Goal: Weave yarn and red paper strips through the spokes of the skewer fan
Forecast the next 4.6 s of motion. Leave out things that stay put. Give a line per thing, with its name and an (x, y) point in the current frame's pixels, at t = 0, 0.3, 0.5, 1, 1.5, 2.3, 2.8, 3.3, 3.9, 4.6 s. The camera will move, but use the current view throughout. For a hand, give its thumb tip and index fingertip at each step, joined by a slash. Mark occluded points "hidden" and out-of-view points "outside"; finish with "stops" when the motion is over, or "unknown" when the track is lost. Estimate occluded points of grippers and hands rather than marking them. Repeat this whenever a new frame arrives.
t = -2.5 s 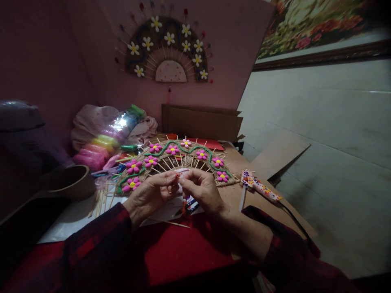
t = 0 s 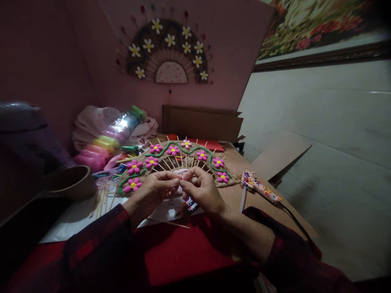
thin red string: (184, 203) (184, 205) (183, 205) (181, 214) (171, 223) (180, 176) (181, 179) stops
small red bead: hidden hidden hidden hidden (169, 168) (172, 171) (175, 173) (176, 172) (174, 174) hidden
left hand: (181, 182)/(181, 181) (183, 183)/(181, 185) (183, 183)/(181, 183) (180, 179)/(179, 179) (169, 171)/(171, 169) (168, 169)/(172, 169) (169, 171)/(173, 170) (169, 171)/(171, 169) (176, 178)/(176, 174) (170, 172)/(172, 168)
right hand: (178, 181)/(185, 182) (180, 181)/(185, 180) (180, 181)/(183, 179) (182, 179)/(181, 181) (175, 221)/(176, 221) (186, 179)/(189, 177) (184, 181)/(192, 178) (182, 179)/(183, 183) (185, 178)/(186, 183) (180, 181)/(181, 184)

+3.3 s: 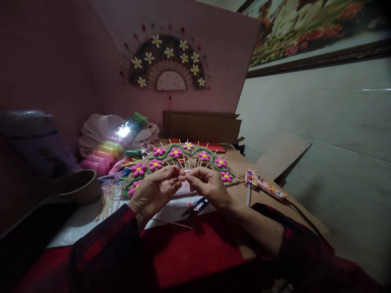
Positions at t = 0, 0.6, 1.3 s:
left hand: (173, 170)/(176, 168) (180, 176)/(181, 173) (174, 171)/(176, 167)

